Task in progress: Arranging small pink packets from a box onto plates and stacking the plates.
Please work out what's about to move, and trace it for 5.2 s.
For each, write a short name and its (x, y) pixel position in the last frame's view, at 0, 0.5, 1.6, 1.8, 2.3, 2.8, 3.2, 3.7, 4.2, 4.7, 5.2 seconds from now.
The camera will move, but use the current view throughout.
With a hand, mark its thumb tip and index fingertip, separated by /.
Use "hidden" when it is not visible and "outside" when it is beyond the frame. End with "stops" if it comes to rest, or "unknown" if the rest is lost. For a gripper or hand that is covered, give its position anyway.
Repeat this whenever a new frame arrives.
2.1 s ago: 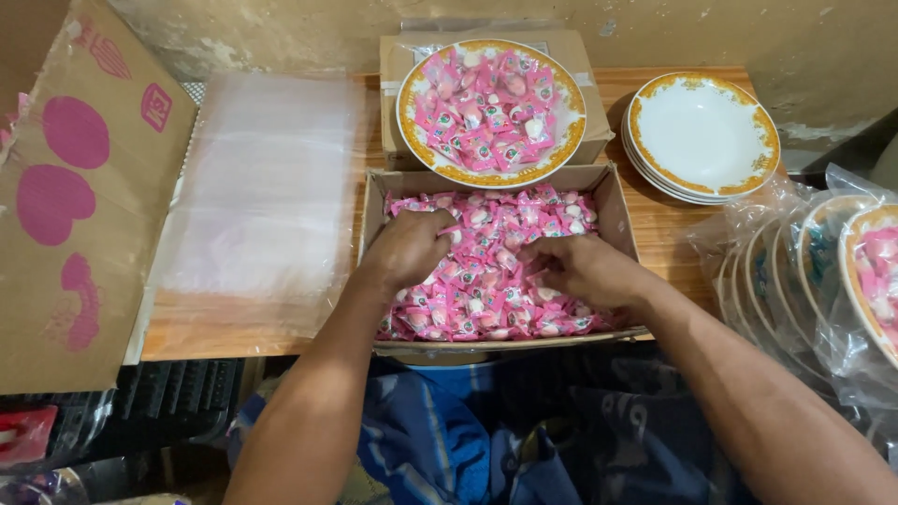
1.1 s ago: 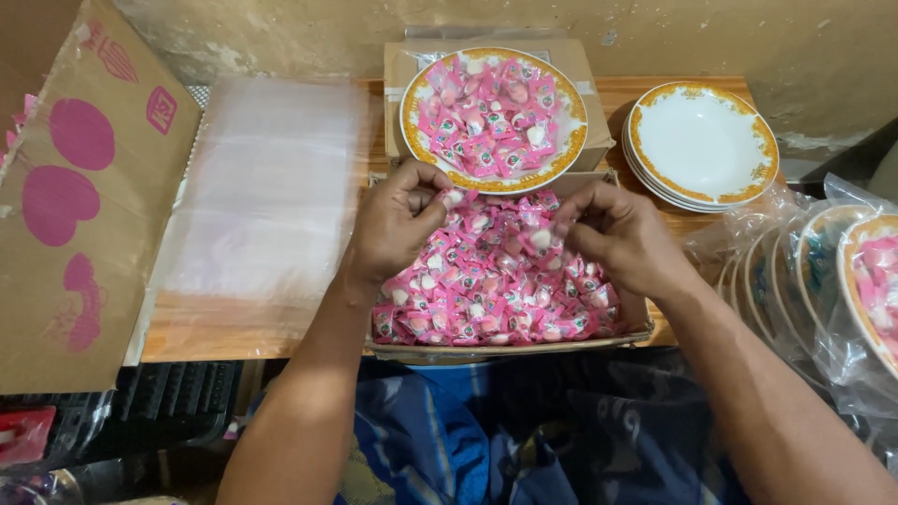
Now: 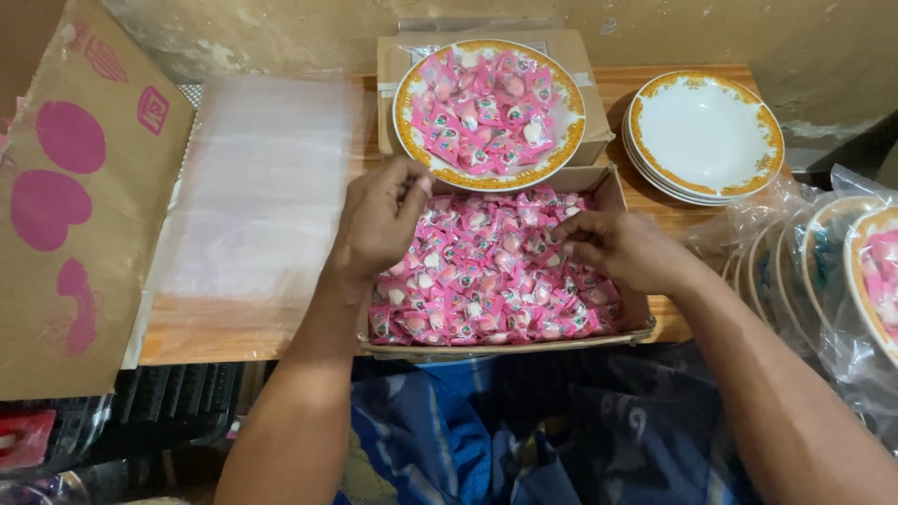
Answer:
pink candy packet: hidden hidden (450, 211) (452, 193) (462, 160) hidden hidden hidden hidden hidden hidden
pink candy packet: hidden hidden (527, 209) (513, 156) hidden hidden hidden hidden hidden hidden hidden
pink candy packet: hidden hidden hidden hidden hidden hidden hidden (455, 256) (453, 218) (445, 168) (457, 153)
pink candy packet: hidden hidden hidden hidden hidden hidden hidden (548, 260) (542, 142) stops
left hand: (427, 183)/(433, 181) (441, 280)/(449, 258) (440, 206)/(449, 196) (441, 197)/(448, 178) (448, 169)/(456, 151) (436, 274)/(446, 244) (453, 266)/(457, 264) (442, 255)/(447, 254) (434, 223)/(435, 205) (431, 180)/(424, 164) (437, 203)/(445, 203)
right hand: (571, 256)/(561, 243) (544, 303)/(534, 293) (553, 216)/(539, 191) (556, 196)/(554, 141) (570, 243)/(556, 223) (559, 278)/(534, 244) (554, 295)/(545, 291) (559, 253)/(553, 238) (575, 215)/(571, 154) (568, 246)/(550, 223) (570, 273)/(558, 253)

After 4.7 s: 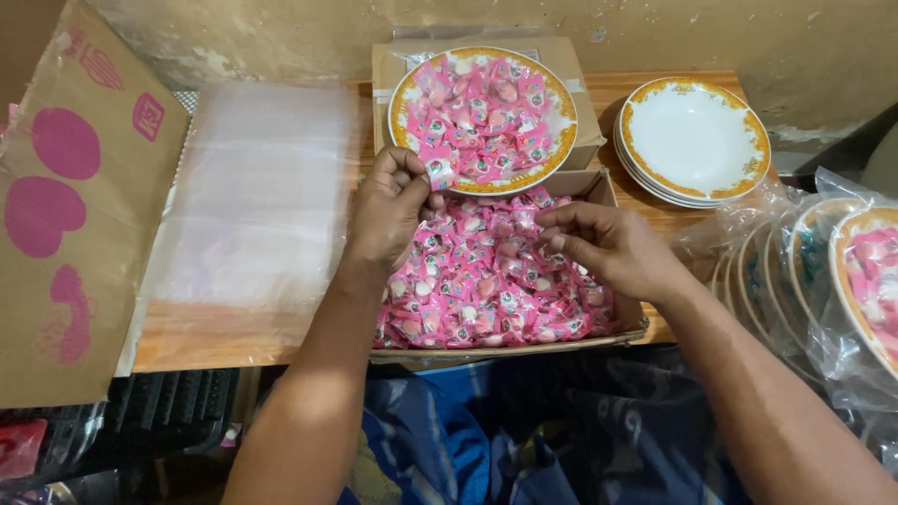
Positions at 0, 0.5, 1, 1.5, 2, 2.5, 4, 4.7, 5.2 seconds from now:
pink candy packet: (441, 171) (452, 157) (452, 157) hidden hidden hidden hidden hidden hidden
pink candy packet: hidden hidden hidden hidden (453, 221) (455, 167) hidden hidden hidden
pink candy packet: hidden hidden hidden hidden (526, 235) (516, 149) stops
pink candy packet: hidden hidden hidden hidden hidden hidden (520, 265) (474, 170) (474, 170)
pink candy packet: hidden hidden hidden hidden hidden hidden hidden (442, 233) (424, 171)
left hand: (427, 183)/(420, 167) (433, 205)/(441, 206) (454, 294)/(460, 278) (449, 290)/(453, 280) (445, 229)/(447, 217) (440, 190)/(440, 156) (440, 311)/(450, 294) (446, 242)/(440, 223) (416, 166)/(404, 146)
right hand: (561, 246)/(544, 224) (563, 273)/(552, 254) (530, 300)/(513, 276) (533, 290)/(529, 281) (551, 230)/(537, 217) (559, 235)/(544, 219) (545, 265)/(531, 256) (552, 220)/(541, 184) (555, 252)/(538, 233)

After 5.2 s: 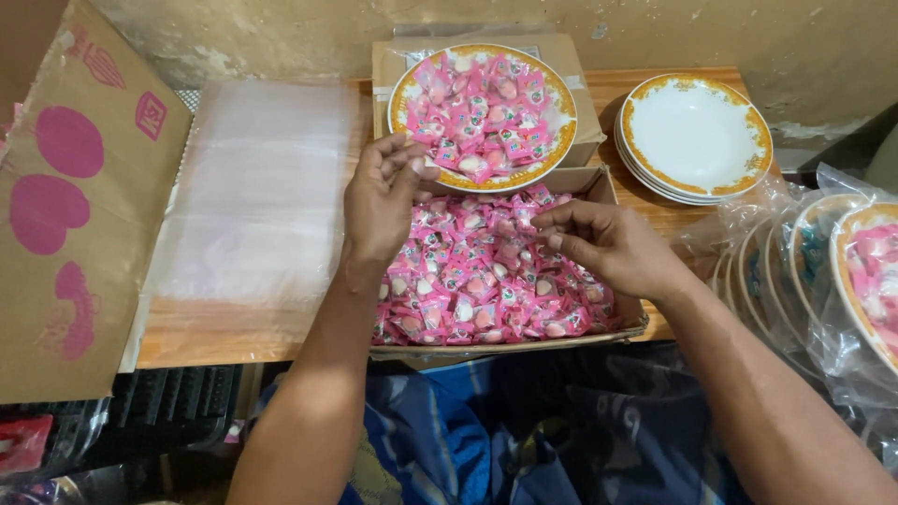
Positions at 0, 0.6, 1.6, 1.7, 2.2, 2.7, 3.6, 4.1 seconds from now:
pink candy packet: hidden hidden (441, 226) (440, 217) (448, 185) (437, 111) stops
pink candy packet: hidden hidden (534, 246) (531, 226) (494, 134) stops
pink candy packet: hidden hidden hidden hidden hidden hidden (451, 244) (448, 211)
pink candy packet: hidden hidden hidden hidden hidden hidden (528, 256) (538, 213)
left hand: (417, 162)/(405, 142) (447, 278)/(446, 265) (430, 221)/(440, 214) (430, 211)/(437, 202) (440, 187)/(446, 168) (442, 224)/(438, 218) (439, 255)/(446, 234) (438, 213)/(443, 202)
right hand: (557, 247)/(540, 229) (551, 303)/(537, 279) (539, 243)/(538, 234) (549, 222)/(545, 209) (561, 223)/(549, 197) (552, 270)/(543, 249) (547, 268)/(544, 265) (554, 224)/(548, 211)

